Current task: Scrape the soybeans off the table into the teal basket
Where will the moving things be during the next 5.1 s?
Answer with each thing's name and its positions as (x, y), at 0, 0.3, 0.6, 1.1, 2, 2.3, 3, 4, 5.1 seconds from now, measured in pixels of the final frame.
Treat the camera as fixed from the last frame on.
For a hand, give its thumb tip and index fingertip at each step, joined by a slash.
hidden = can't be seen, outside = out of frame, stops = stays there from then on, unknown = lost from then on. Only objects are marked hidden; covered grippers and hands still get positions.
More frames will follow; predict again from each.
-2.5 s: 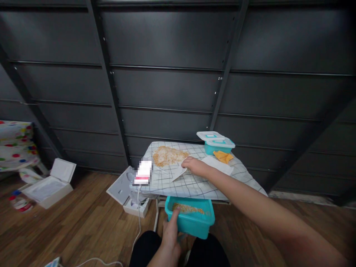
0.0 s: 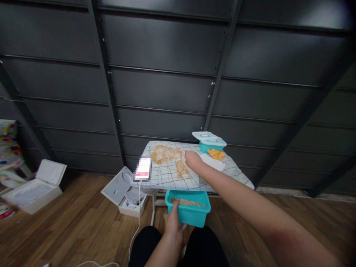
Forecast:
white scraper card: (190, 169) (181, 162) (180, 164) (179, 170) (163, 170) (159, 172) (177, 175) (186, 180) (188, 166)
left hand: (177, 197)/(176, 203) (176, 198)/(174, 204) (175, 199)/(174, 205) (175, 198)/(172, 203) (175, 198)/(172, 204) (172, 199)/(171, 203) (179, 200)/(178, 202) (186, 199)/(182, 204) (185, 202)/(180, 206)
right hand: (187, 158)/(186, 157) (188, 159)/(182, 156) (187, 163)/(181, 160) (189, 170)/(180, 167) (170, 166)/(164, 165) (171, 170)/(166, 169) (187, 171)/(181, 172) (197, 173)/(190, 176) (197, 164)/(189, 160)

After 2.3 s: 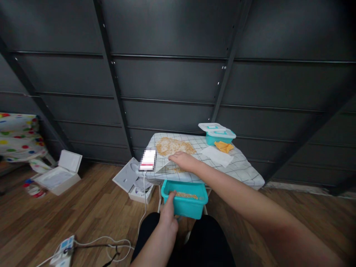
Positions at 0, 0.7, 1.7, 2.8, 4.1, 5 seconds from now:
teal plastic basket: (185, 198) (190, 199) (197, 198) (196, 201) (194, 199) (193, 198)
white scraper card: (162, 163) (179, 167) (189, 172) (192, 158) (187, 165) (183, 163)
left hand: (175, 190)/(174, 194) (182, 191)/(181, 193) (189, 190)/(185, 195) (187, 193)/(183, 197) (186, 192)/(181, 196) (185, 191)/(181, 194)
right hand: (174, 161)/(169, 161) (190, 163)/(184, 164) (201, 165)/(194, 168) (201, 157)/(193, 152) (197, 167)/(188, 161) (195, 164)/(185, 158)

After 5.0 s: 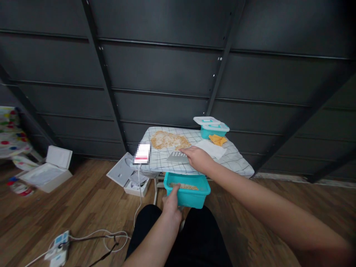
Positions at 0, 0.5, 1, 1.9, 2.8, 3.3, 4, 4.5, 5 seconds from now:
white scraper card: (177, 156) (174, 156) (181, 166) (188, 161) hidden hidden hidden (194, 147) (177, 142)
right hand: (189, 156)/(179, 151) (184, 154)/(175, 152) (189, 167)/(182, 166) (192, 165)/(185, 161) (192, 177)/(185, 170) (194, 176)/(187, 170) (197, 172)/(191, 168) (206, 148)/(196, 143) (181, 140)/(177, 139)

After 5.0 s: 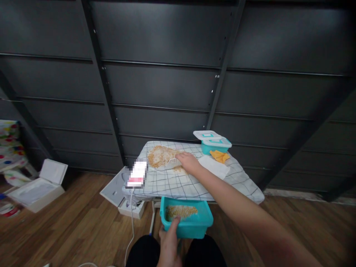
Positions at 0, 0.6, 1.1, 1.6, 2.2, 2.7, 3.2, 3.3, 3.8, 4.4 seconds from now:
teal plastic basket: (186, 217) (193, 241) (191, 236) (192, 226) (194, 227) (194, 226) (190, 220) stops
white scraper card: (176, 162) (177, 163) (175, 165) (177, 165) (176, 166) (179, 170) (182, 175) (178, 173) (176, 169) (182, 184)
left hand: (176, 215)/(171, 216) (174, 240)/(168, 245) (173, 236)/(170, 237) (181, 231)/(173, 229) (183, 232)/(175, 229) (182, 229)/(178, 225) (181, 217)/(177, 216) stops
right hand: (180, 160)/(176, 159) (184, 161)/(179, 159) (184, 165)/(178, 162) (187, 166)/(180, 162) (186, 166)/(180, 163) unknown

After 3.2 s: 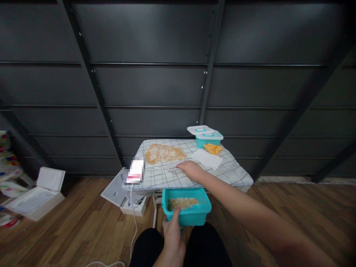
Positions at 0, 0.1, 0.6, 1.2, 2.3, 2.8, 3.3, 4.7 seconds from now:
white scraper card: (176, 168) (173, 166) (171, 163) (177, 175) (176, 163) (172, 173) (176, 181) (190, 168)
right hand: (182, 169)/(176, 168) (182, 166)/(176, 165) (179, 159)/(172, 158) (186, 171)/(179, 170) (185, 165)/(177, 161) (182, 173)/(174, 170) (185, 181)/(177, 180) (200, 171)/(193, 165)

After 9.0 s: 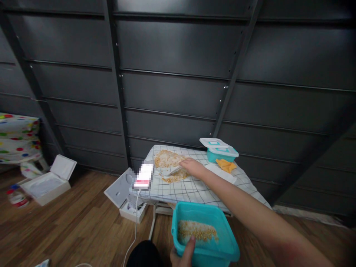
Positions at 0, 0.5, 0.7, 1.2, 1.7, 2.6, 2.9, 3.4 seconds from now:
teal plastic basket: hidden hidden hidden (199, 237) (201, 235) (202, 230) stops
white scraper card: (175, 170) (161, 174) (170, 177) (182, 179) (185, 185) (193, 191) (194, 180) (190, 182)
pile of soybeans: (170, 162) (170, 161) (171, 160) (174, 161) (175, 162) (180, 163) stops
right hand: (184, 168)/(179, 167) (171, 170)/(168, 172) (179, 171)/(176, 174) (189, 176)/(186, 178) (193, 183)/(190, 184) (202, 190)/(196, 191) (202, 178)/(197, 177) (198, 181)/(192, 176)

